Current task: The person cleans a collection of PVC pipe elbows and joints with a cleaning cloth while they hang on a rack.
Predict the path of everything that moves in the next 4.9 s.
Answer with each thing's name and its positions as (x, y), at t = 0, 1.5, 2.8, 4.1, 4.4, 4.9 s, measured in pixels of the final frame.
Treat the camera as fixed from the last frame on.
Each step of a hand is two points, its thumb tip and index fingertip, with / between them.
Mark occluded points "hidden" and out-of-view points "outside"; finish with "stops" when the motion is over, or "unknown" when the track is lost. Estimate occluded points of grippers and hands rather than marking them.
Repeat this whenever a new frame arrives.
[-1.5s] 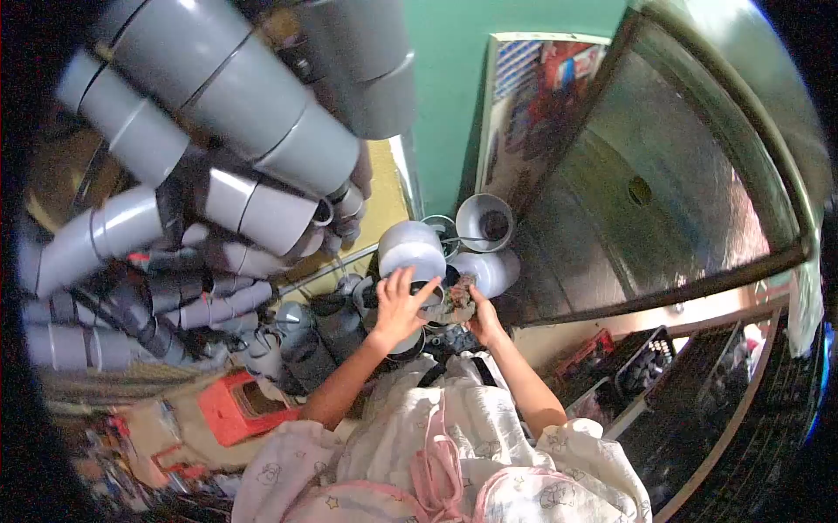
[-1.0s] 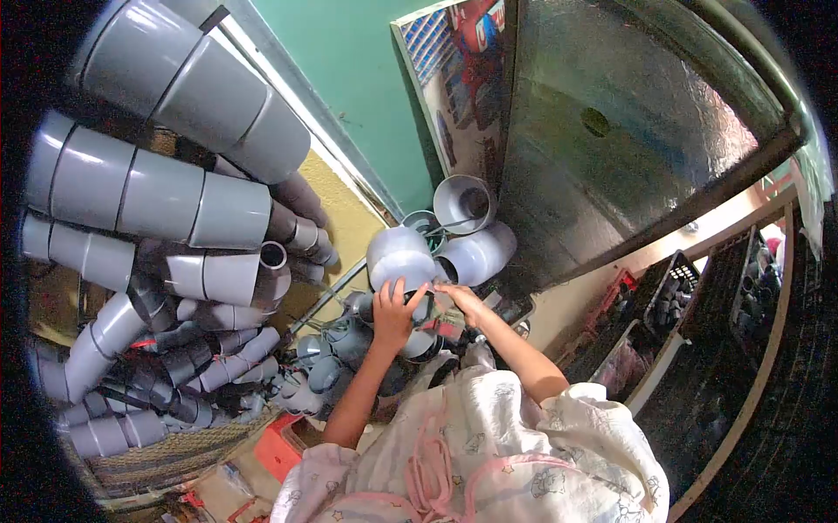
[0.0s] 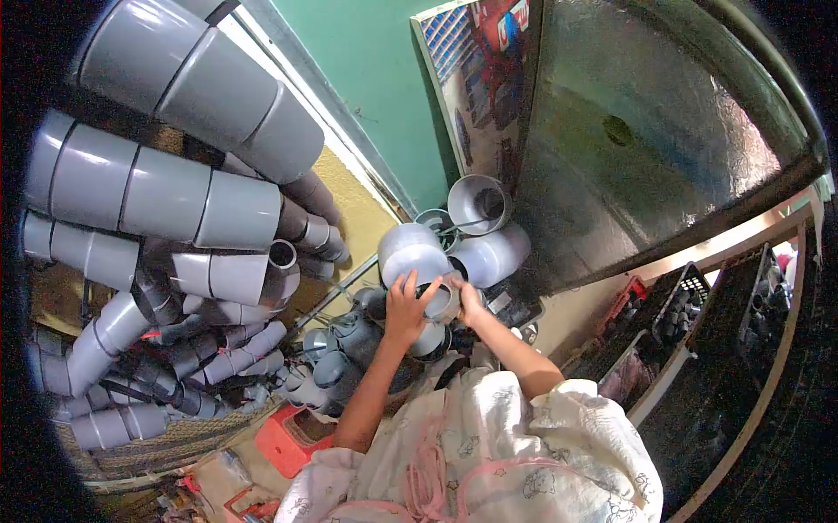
gray PVC reducer fitting: (415, 264) (416, 265) (427, 286) (434, 286) (433, 293) (436, 287)
gray-green and red cleaning cloth: (452, 295) (462, 229) (424, 277) (451, 291) (439, 280) (453, 262)
left hand: (423, 313)/(441, 282) (424, 325)/(433, 297) (413, 293)/(402, 284) (416, 283)/(409, 275) (413, 282)/(405, 273) (413, 276)/(404, 270)
right hand: (454, 278)/(441, 278) (450, 247)/(446, 244) (438, 297)/(445, 282) (450, 280)/(456, 281) (442, 272)/(446, 270) (450, 257)/(457, 260)

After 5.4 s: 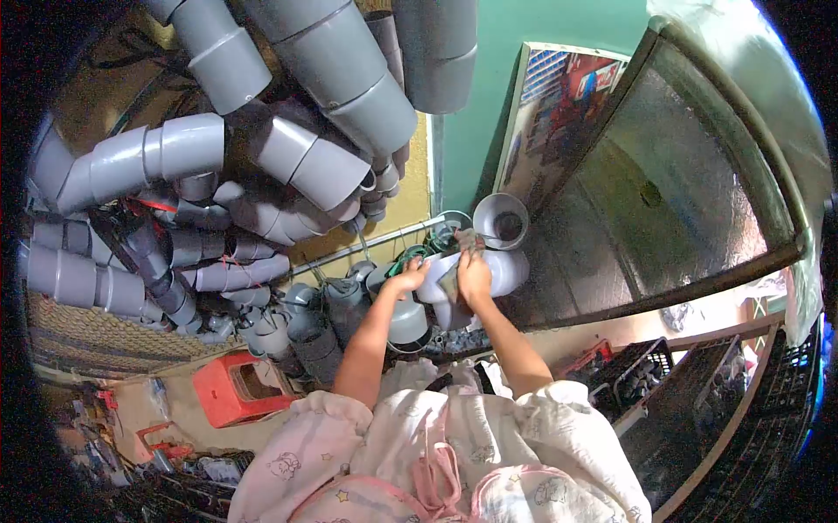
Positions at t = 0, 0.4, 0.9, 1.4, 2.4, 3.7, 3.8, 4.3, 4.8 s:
gray-green and red cleaning cloth: (460, 259) (455, 263) (439, 284) (435, 272) (436, 256) (448, 247) (466, 247) (466, 251) (459, 250)
left hand: (429, 261)/(419, 257) (430, 263)/(420, 259) (430, 262)/(421, 258) (427, 262)/(421, 259) (426, 262)/(419, 260) (451, 318)/(417, 295) (451, 312)/(415, 286) (449, 305)/(449, 260) (451, 304)/(435, 266)
right hand: (466, 254)/(468, 263) (457, 267)/(461, 271) (445, 297)/(453, 294) (435, 269)/(444, 273) (446, 259)/(452, 259) (461, 248)/(465, 246) (473, 259)/(473, 263) (471, 264)/(468, 268) (470, 279)/(475, 265)

